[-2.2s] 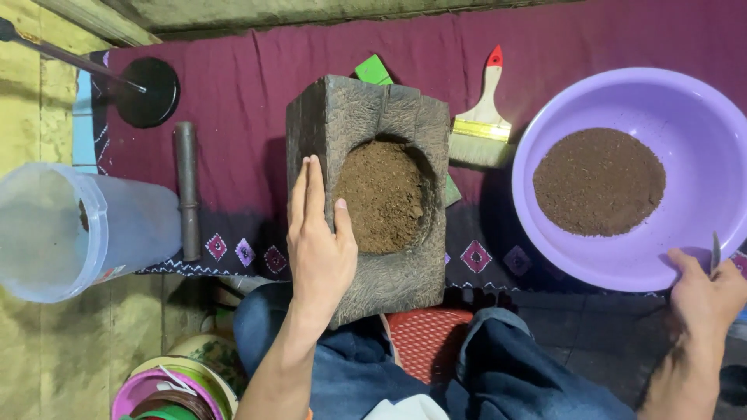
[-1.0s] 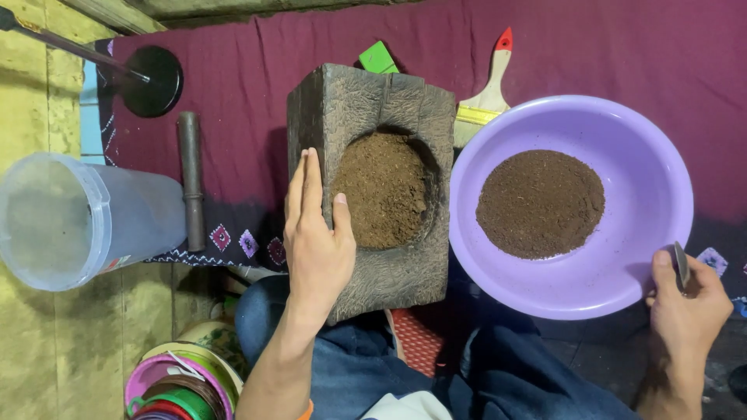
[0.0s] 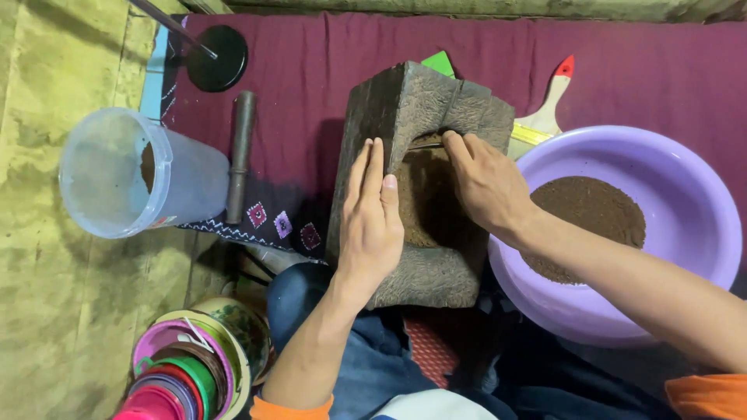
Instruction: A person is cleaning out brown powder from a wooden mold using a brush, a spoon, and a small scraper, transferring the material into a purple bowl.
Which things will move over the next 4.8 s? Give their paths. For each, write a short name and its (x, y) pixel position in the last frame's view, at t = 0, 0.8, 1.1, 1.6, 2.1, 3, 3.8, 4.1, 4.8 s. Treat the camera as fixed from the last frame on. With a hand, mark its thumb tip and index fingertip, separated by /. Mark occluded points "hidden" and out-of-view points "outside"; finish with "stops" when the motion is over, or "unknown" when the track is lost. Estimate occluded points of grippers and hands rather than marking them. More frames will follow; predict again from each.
metal spoon: (439, 146) (438, 199) (437, 137) (418, 180) (451, 211) (466, 289) (567, 296) (569, 297) (572, 293)
wooden paintbrush with red tip: (543, 117) (543, 117) (543, 117) (543, 117) (543, 117) (543, 117) (570, 86) (583, 71) (660, 69)
left hand: (389, 176)/(381, 137) (388, 179)/(380, 142) (389, 179)/(378, 139) (392, 180)/(384, 140) (394, 178)/(386, 140) (533, 99)/(512, 56) (574, 121)/(555, 108) (583, 99)/(563, 86) (649, 85)/(626, 80)
right hand: (458, 156)/(451, 140) (460, 203)/(455, 192) (454, 153)/(454, 144) (435, 189)/(429, 174) (465, 214)/(467, 198) (480, 277)/(466, 245) (487, 286)/(462, 259) (482, 286)/(463, 258) (489, 284)/(457, 248)

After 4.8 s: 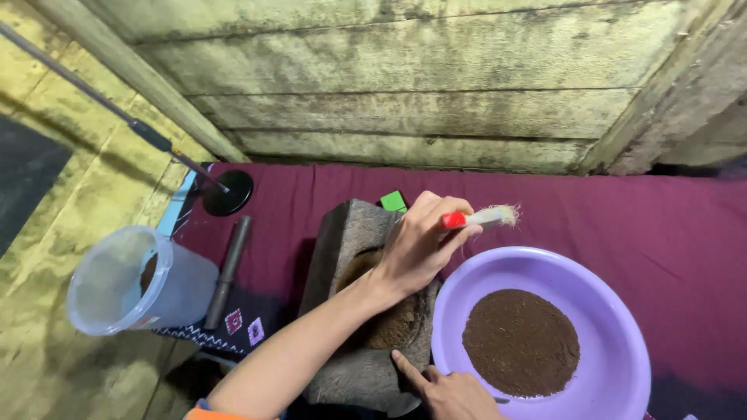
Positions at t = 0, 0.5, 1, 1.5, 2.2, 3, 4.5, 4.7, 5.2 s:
metal spoon: (498, 400) (409, 402) (399, 378) (397, 259) (384, 259) (375, 254) (354, 257) (345, 264) (340, 302)
wooden paintbrush with red tip: (479, 217) (300, 306) (280, 300) (254, 298) (263, 303) (243, 252) (277, 229) stops
dark wooden block mold: (373, 306) (370, 296) (370, 297) (366, 299) (366, 298) (353, 288) (359, 291) stops
left hand: (478, 225)/(471, 221) (305, 304)/(306, 295) (310, 297)/(274, 290) (271, 284)/(243, 295) (305, 289)/(252, 296) (262, 239)/(233, 237) (318, 228)/(291, 213) stops
right hand: (426, 390)/(397, 352) (425, 390)/(393, 350) (397, 394)/(392, 356) (415, 275)/(403, 253) (408, 277)/(393, 251) (392, 262)/(381, 247) (368, 257)/(361, 252) (356, 265)/(351, 258) (366, 297)/(350, 289)

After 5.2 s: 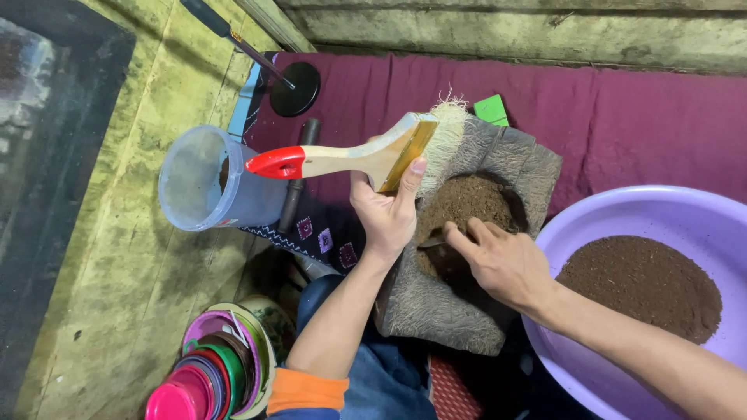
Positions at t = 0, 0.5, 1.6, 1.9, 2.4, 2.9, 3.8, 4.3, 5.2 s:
metal spoon: (439, 241) (436, 220) (447, 261) (436, 217) (454, 264) (433, 240) (444, 264) (439, 206) (434, 221)
right hand: (472, 240)/(452, 228) (457, 227)/(447, 214) (485, 252)/(460, 240) (458, 218)/(453, 213) (489, 255)/(471, 246) (462, 240)/(444, 227) (479, 257)/(459, 248) (456, 214)/(460, 215) (456, 230)/(454, 222)

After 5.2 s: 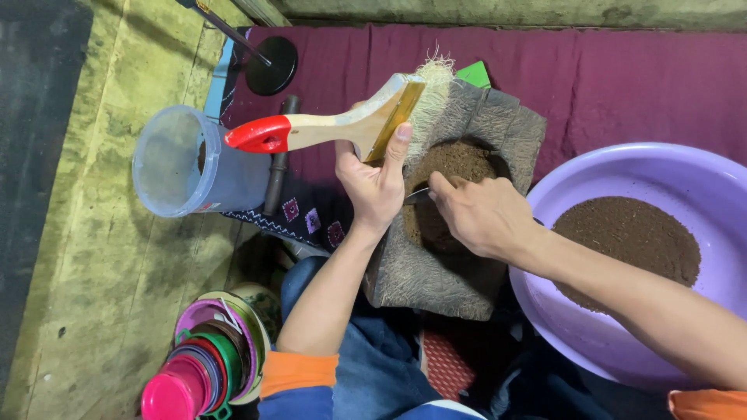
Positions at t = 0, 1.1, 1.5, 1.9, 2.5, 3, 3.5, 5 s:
metal spoon: (424, 192) (437, 203) (424, 210) (443, 241) (445, 164) (436, 234) (463, 165) (453, 187)
right hand: (446, 200)/(444, 192) (465, 206)/(462, 197) (440, 226)/(447, 219) (482, 229)/(461, 218) (452, 178)/(464, 179) (468, 228)/(457, 216) (469, 176)/(484, 178) (466, 202)/(477, 198)

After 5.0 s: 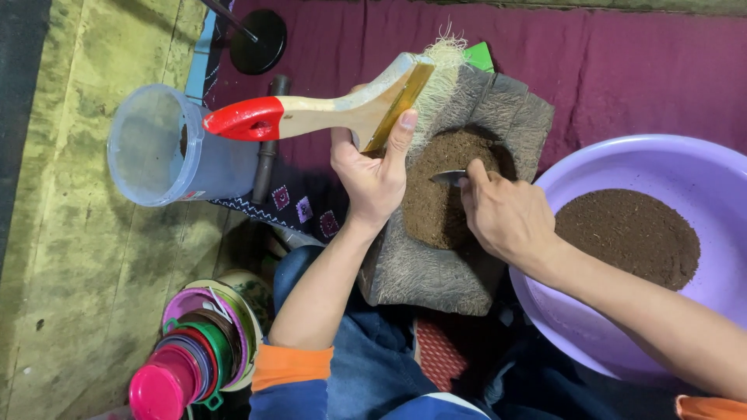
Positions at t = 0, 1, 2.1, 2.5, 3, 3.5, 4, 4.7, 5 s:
metal spoon: (455, 176) (454, 170) (460, 148) (454, 196) (468, 157) (453, 203) (462, 164) (444, 216) (471, 163)
right hand: (468, 192)/(480, 188) (468, 189)/(477, 179) (474, 159)/(485, 156) (475, 210)/(482, 201) (485, 169)/(495, 163) (475, 215)/(482, 207) (474, 175)/(489, 171) (469, 225)/(473, 218) (488, 176)/(498, 167)

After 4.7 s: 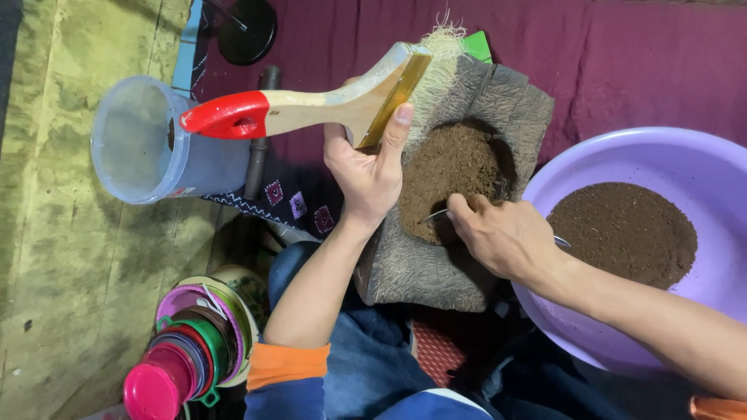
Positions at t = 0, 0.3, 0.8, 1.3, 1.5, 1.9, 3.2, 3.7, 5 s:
metal spoon: (441, 212) (468, 159) (455, 181) (471, 170) (465, 151) (456, 200) (452, 183) (444, 201) (464, 178)
right hand: (466, 222)/(470, 214) (486, 172)/(495, 163) (479, 191)/(482, 181) (488, 180)/(499, 177) (482, 164)/(490, 163) (480, 209)/(486, 202) (473, 193)/(483, 191) (467, 206)/(470, 202) (477, 188)/(489, 185)

